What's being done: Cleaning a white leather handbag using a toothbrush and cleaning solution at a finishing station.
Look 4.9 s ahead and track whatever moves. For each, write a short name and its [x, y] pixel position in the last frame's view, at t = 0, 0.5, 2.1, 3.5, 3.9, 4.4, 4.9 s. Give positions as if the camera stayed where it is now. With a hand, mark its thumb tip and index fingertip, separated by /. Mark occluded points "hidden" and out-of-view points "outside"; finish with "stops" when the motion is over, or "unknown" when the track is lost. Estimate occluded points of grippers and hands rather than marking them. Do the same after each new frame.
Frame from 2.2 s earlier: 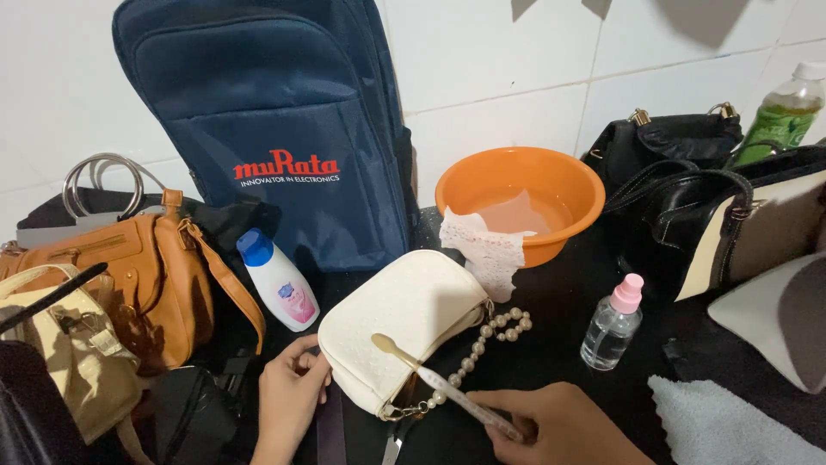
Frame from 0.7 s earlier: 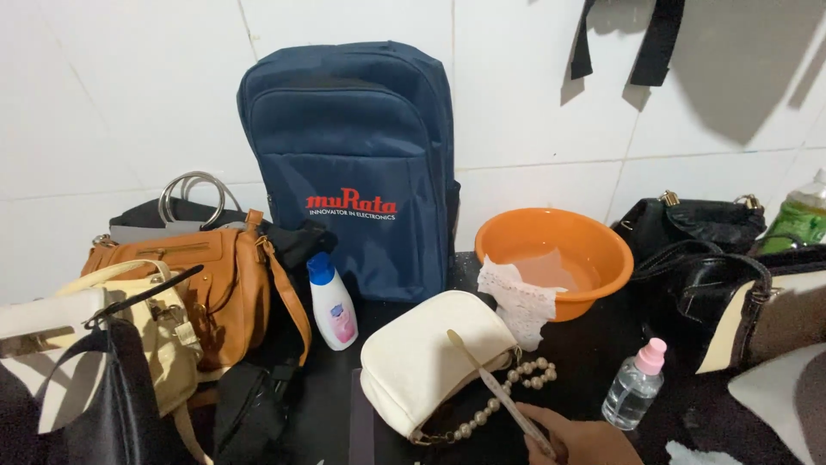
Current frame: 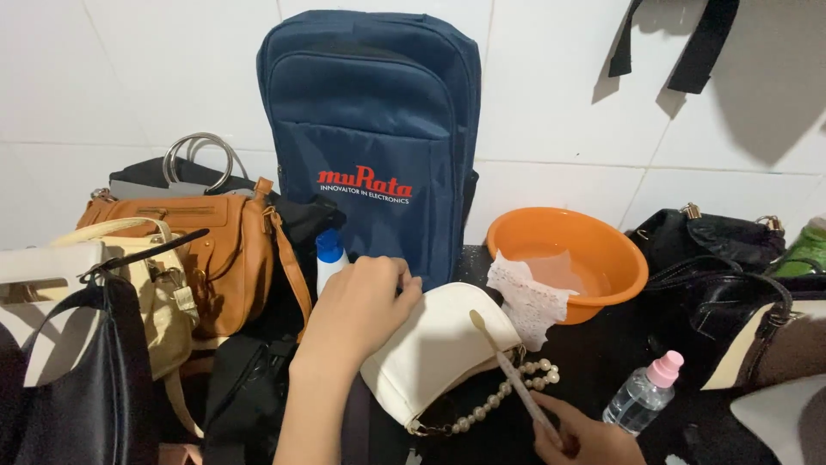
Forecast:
white toothbrush with yellowish head: [514, 377] [520, 377] [443, 414] [487, 395] [485, 391] [491, 386] [536, 369]
left hand: [413, 282]/[390, 312] [403, 277]/[381, 309] [394, 280]/[371, 313] stops
right hand: [545, 439]/[534, 397] [547, 438]/[538, 396] outside/[476, 434] outside/[515, 409] [526, 456]/[510, 407] [525, 457]/[512, 404] [561, 425]/[558, 386]

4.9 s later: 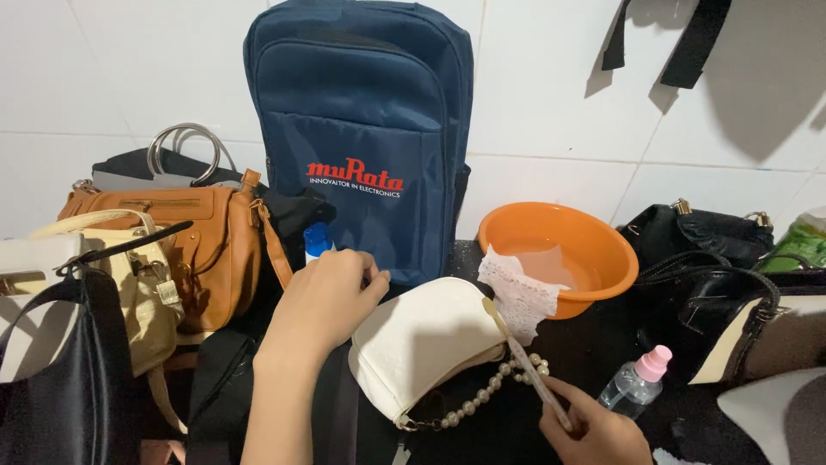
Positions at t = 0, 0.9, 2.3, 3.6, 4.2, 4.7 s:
white toothbrush with yellowish head: [525, 362] [543, 385] [427, 348] [436, 420] [400, 350] [454, 320]
left hand: [381, 274]/[356, 309] [370, 275]/[341, 311] [307, 241]/[298, 279] [212, 216]/[214, 262] [215, 210]/[228, 243] [320, 248]/[302, 291]
right hand: [549, 416]/[547, 378] [575, 435]/[562, 406] [453, 385]/[446, 361] outside/[466, 433] [439, 366]/[422, 358] [490, 332]/[474, 334]

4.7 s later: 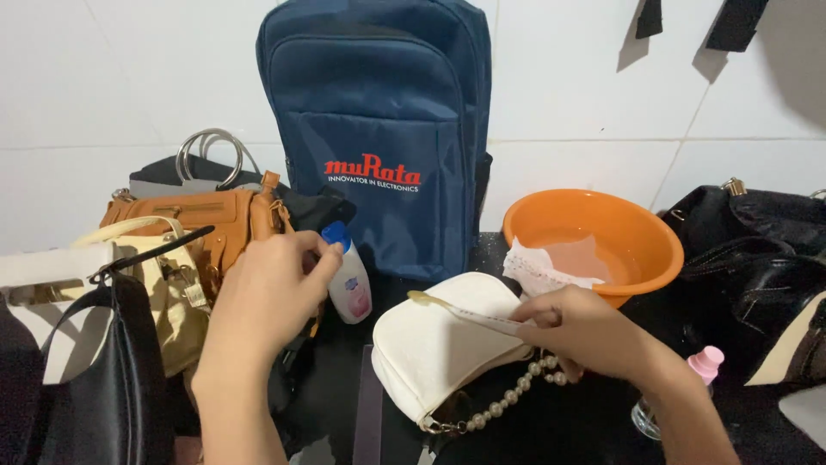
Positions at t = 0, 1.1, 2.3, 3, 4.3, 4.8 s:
white toothbrush with yellowish head: [479, 318] [469, 315] [501, 304] [519, 307] [479, 331] [468, 309]
left hand: [336, 248]/[320, 292] [254, 211]/[273, 226] [222, 198]/[238, 218] [229, 197]/[247, 219] [453, 339]/[438, 337] [478, 345]/[459, 339]
right hand: [517, 330]/[501, 332] [511, 334]/[496, 328] [524, 330]/[511, 327] [537, 329]/[538, 332] [458, 340]/[456, 352] [579, 267]/[567, 277]

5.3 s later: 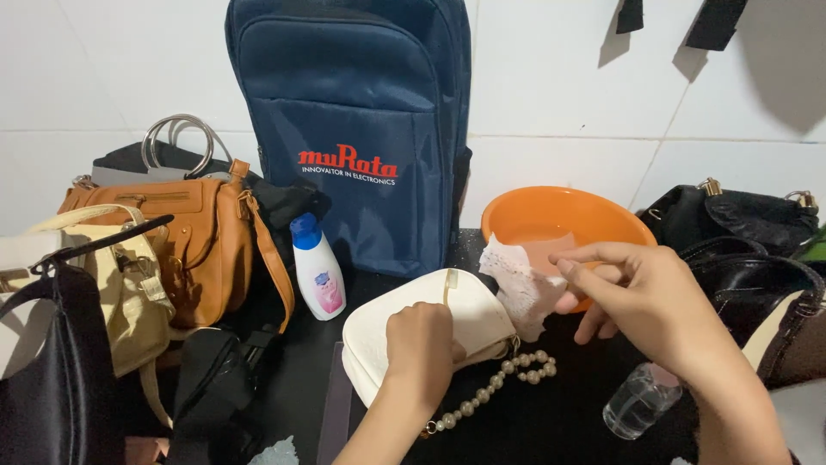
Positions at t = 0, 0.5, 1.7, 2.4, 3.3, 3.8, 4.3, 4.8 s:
white toothbrush with yellowish head: [447, 302] [402, 284] [434, 291] [431, 291] [428, 301] [403, 327] [345, 335] [425, 312]
left hand: [446, 349]/[438, 339] [404, 298]/[381, 308] [426, 301]/[432, 289] [412, 300]/[428, 286] [419, 306]/[427, 298] [377, 327]/[402, 320] [311, 333]/[336, 328] [410, 316]/[421, 306]
right hand: [562, 264]/[551, 277] [568, 265]/[558, 283] [569, 261]/[558, 280] [570, 261]/[559, 282] [567, 270]/[558, 292] [562, 274]/[551, 294] [562, 280]/[547, 299] [565, 282]/[548, 296]

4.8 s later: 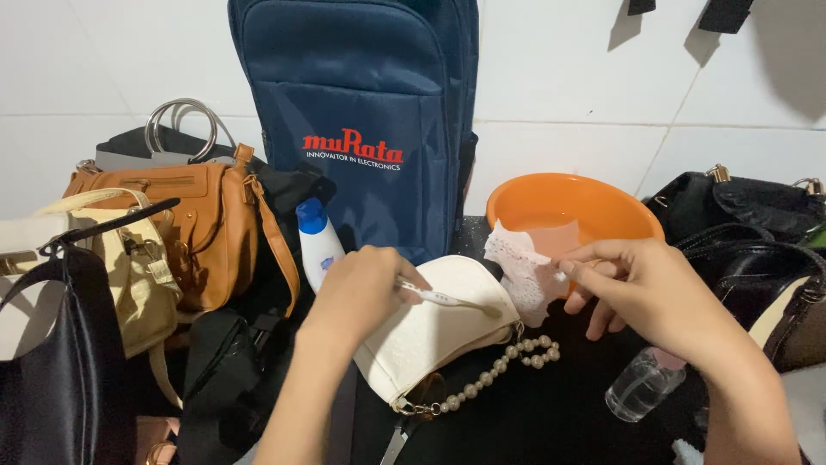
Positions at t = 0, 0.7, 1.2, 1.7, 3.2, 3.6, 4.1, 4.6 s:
white toothbrush with yellowish head: [429, 296] [388, 323] [323, 278] [301, 238] [340, 189] [339, 209] [338, 234] [343, 229]
white leather handbag with pearl strap: [430, 325] [430, 325] [430, 325] [427, 322] [433, 266] [431, 265] [432, 264] [441, 256]
left hand: [414, 299]/[425, 290] [351, 317]/[376, 315] [287, 284]/[300, 288] [267, 245]/[276, 251] [321, 198]/[324, 218] [302, 218]/[312, 221] [297, 243]/[312, 234] [307, 237]/[320, 234]
right hand: [570, 266]/[553, 280] [567, 270]/[547, 283] [455, 374]/[467, 391] [411, 417]/[416, 407] [525, 231]/[528, 267] [523, 229]/[523, 265] [525, 229]/[521, 259] [808, 269]/[775, 264]

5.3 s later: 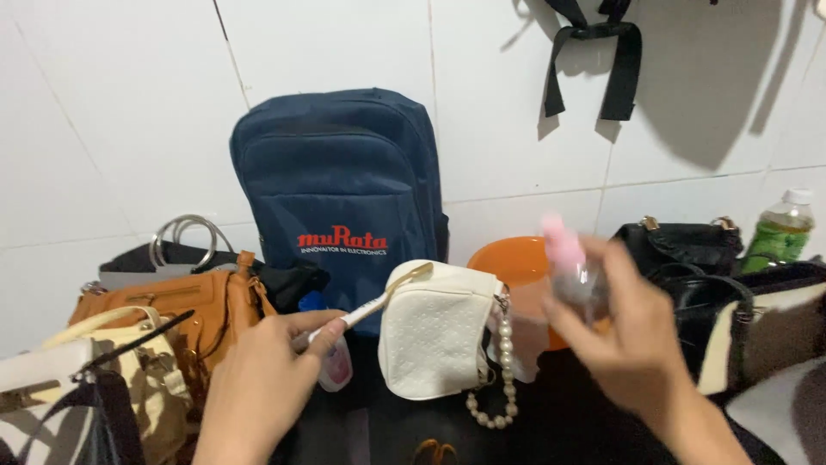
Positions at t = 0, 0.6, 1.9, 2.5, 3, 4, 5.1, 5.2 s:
white toothbrush with yellowish head: [361, 313] [366, 307] [386, 298] [369, 298] [350, 299] [357, 300] [348, 302] [350, 301]
clear spray bottle with pink cap: [576, 275] [536, 273] [509, 287] [540, 278] [552, 285] [529, 282] [471, 396] [473, 395]
left hand: [339, 324]/[349, 321] [354, 315]/[352, 313] [373, 309]/[365, 305] [358, 310]/[348, 305] [343, 309]/[332, 308] [351, 307]/[344, 306] [343, 309]/[336, 307] [344, 310]/[338, 307]
right hand: [549, 309]/[565, 261] [510, 304]/[498, 229] [490, 315]/[477, 248] [515, 305]/[504, 239] [532, 310]/[518, 253] [506, 305]/[496, 239] [468, 381]/[487, 388] [461, 387]/[481, 405]

